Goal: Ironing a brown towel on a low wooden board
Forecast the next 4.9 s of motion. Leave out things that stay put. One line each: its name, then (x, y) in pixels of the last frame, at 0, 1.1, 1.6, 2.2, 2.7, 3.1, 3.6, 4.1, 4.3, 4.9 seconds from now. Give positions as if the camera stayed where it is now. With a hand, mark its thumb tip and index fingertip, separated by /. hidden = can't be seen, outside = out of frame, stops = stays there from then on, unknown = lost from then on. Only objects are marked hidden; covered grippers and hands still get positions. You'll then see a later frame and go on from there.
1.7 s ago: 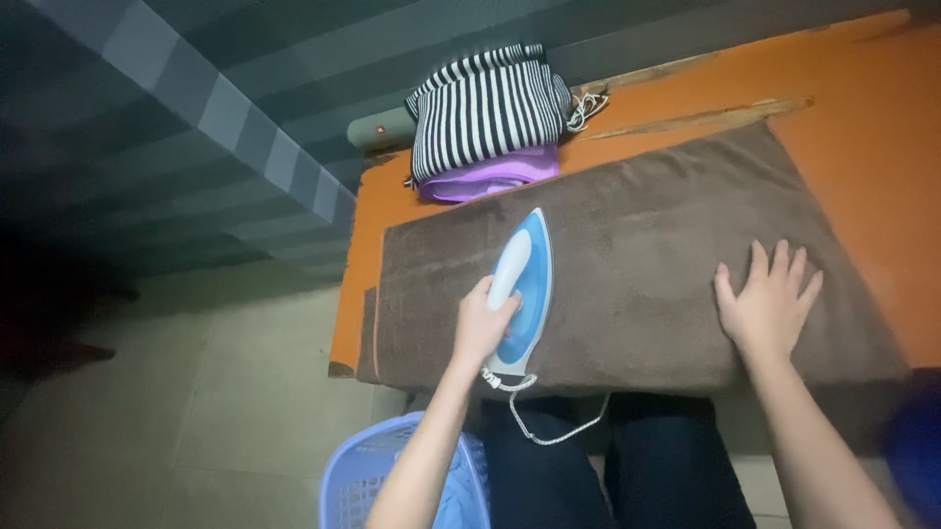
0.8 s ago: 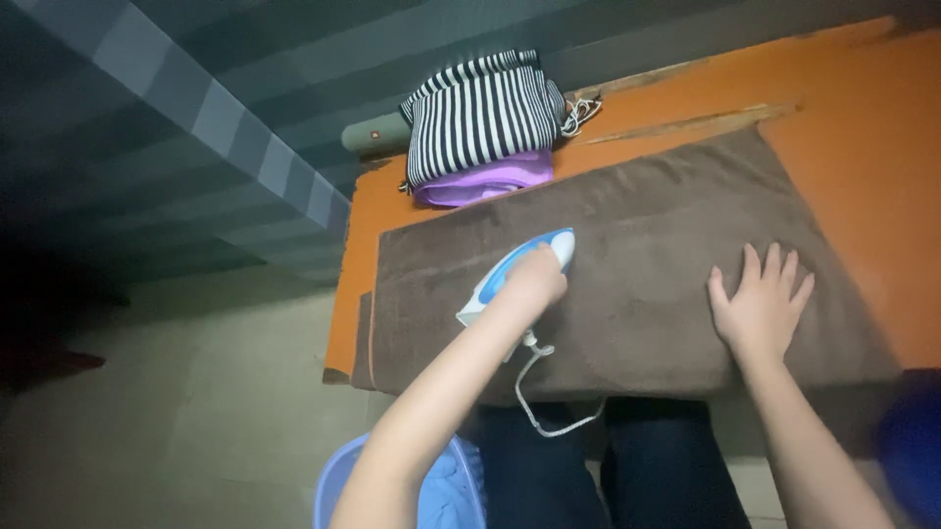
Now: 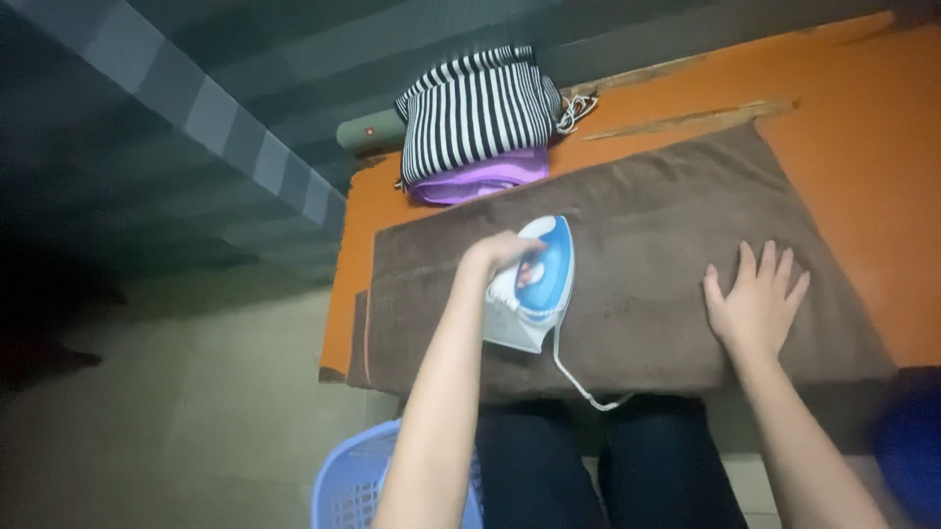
blue and white iron: (531, 287) (617, 329) (557, 327) (435, 343) (371, 399) (431, 373) (558, 325) (563, 323) (563, 323) (589, 314)
left hand: (542, 246)/(536, 264) (627, 298)/(622, 294) (533, 296)/(539, 304) (402, 324)/(408, 331) (333, 395)/(340, 393) (414, 365)/(415, 358) (544, 291)/(558, 297) (462, 305)/(438, 280) stops
right hand: (713, 273)/(752, 248) (711, 274)/(748, 250) (710, 277)/(748, 253) (710, 278)/(747, 254) (711, 279)/(750, 255) (709, 279)/(747, 256) (709, 282)/(748, 258) (712, 283)/(737, 259) (635, 304)/(632, 295) (574, 280)/(572, 298)

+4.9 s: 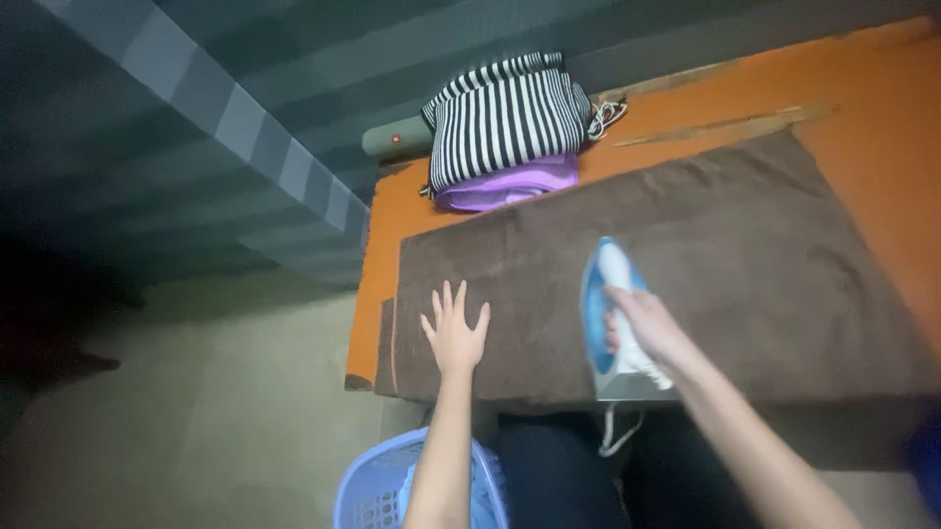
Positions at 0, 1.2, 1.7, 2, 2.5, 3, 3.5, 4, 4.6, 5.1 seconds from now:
blue and white iron: (622, 320) (581, 356) (773, 311) (774, 319) (579, 364) (757, 299) (765, 294) (729, 291) (702, 292) (697, 281)
right hand: (609, 285)/(605, 304) (561, 337)/(565, 331) (780, 284)/(775, 289) (770, 281)/(769, 285) (560, 347)/(560, 343) (765, 265)/(757, 268) (766, 273)/(779, 272) (739, 281)/(762, 269) (718, 278)/(734, 274) (707, 271)/(721, 264)

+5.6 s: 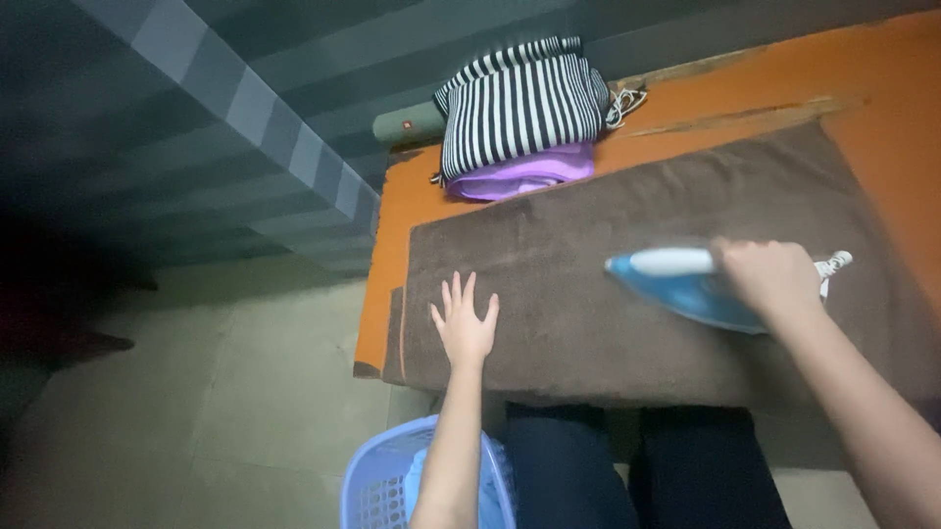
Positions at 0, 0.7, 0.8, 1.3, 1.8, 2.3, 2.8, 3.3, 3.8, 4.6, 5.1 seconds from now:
blue and white iron: (707, 285) (694, 284) (692, 284) (681, 298) (665, 315) (644, 271) (654, 328) (665, 366) (682, 272) (851, 302) (609, 302)
left hand: (495, 300)/(472, 277) (495, 301)/(471, 279) (495, 301)/(471, 278) (523, 316)/(498, 274) (530, 324)/(516, 280) (526, 320)/(510, 280) (525, 318)/(512, 280) (526, 319)/(513, 281) (521, 317)/(508, 278) (519, 311)/(498, 275) (493, 302)/(492, 277)
right hand: (719, 279)/(735, 266) (697, 273)/(713, 268) (688, 275)/(712, 268) (648, 308)/(714, 293) (646, 333)/(691, 303) (594, 253)/(647, 252) (632, 340)/(671, 310) (646, 387)/(681, 356) (639, 260)/(704, 263) (831, 287)/(908, 302) (572, 294)/(625, 280)

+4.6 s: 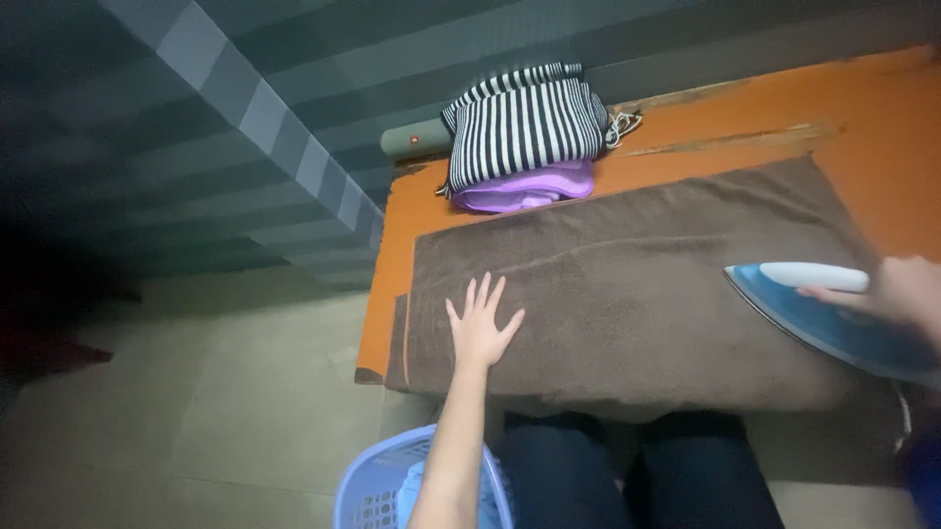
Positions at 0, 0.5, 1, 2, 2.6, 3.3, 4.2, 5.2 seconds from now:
blue and white iron: (831, 312) (610, 304) (721, 303) (867, 283) (883, 282) (879, 293) (846, 302) (801, 310)
left hand: (522, 314)/(501, 279) (498, 305)/(496, 281) (496, 306)/(493, 281) (500, 306)/(496, 281) stops
right hand: (812, 297)/(881, 311) (576, 295)/(625, 285) (681, 280)/(732, 294) (864, 231)/(906, 253) (895, 245)/(932, 269) (892, 280)/(940, 304) (850, 287)/(922, 306) (758, 245)/(793, 257)

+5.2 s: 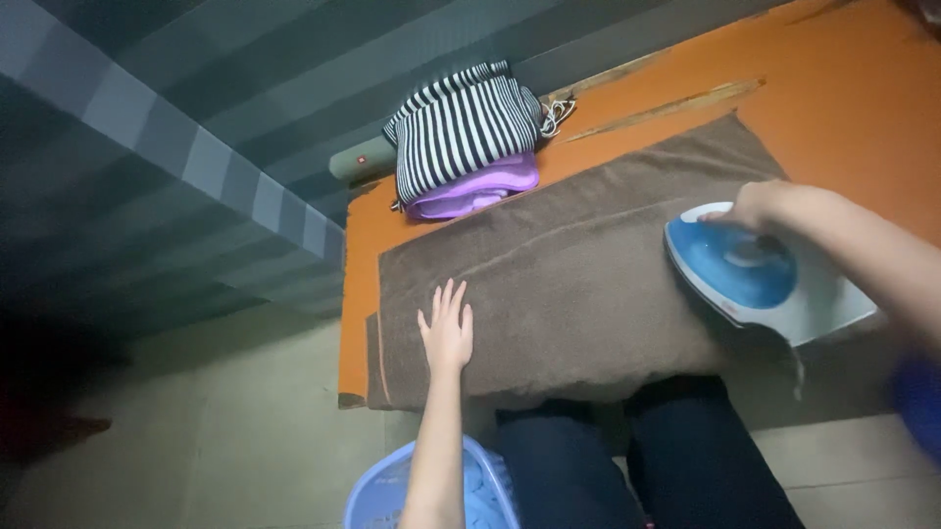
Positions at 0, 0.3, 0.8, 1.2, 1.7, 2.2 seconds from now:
blue and white iron: (756, 272) (726, 275) (683, 269) (746, 250) (731, 244) (715, 230)
right hand: (703, 215)/(742, 221) (718, 212)/(736, 257) (704, 231)/(678, 237) (753, 214)/(769, 213) (727, 226)/(782, 212) (685, 200)/(758, 195)

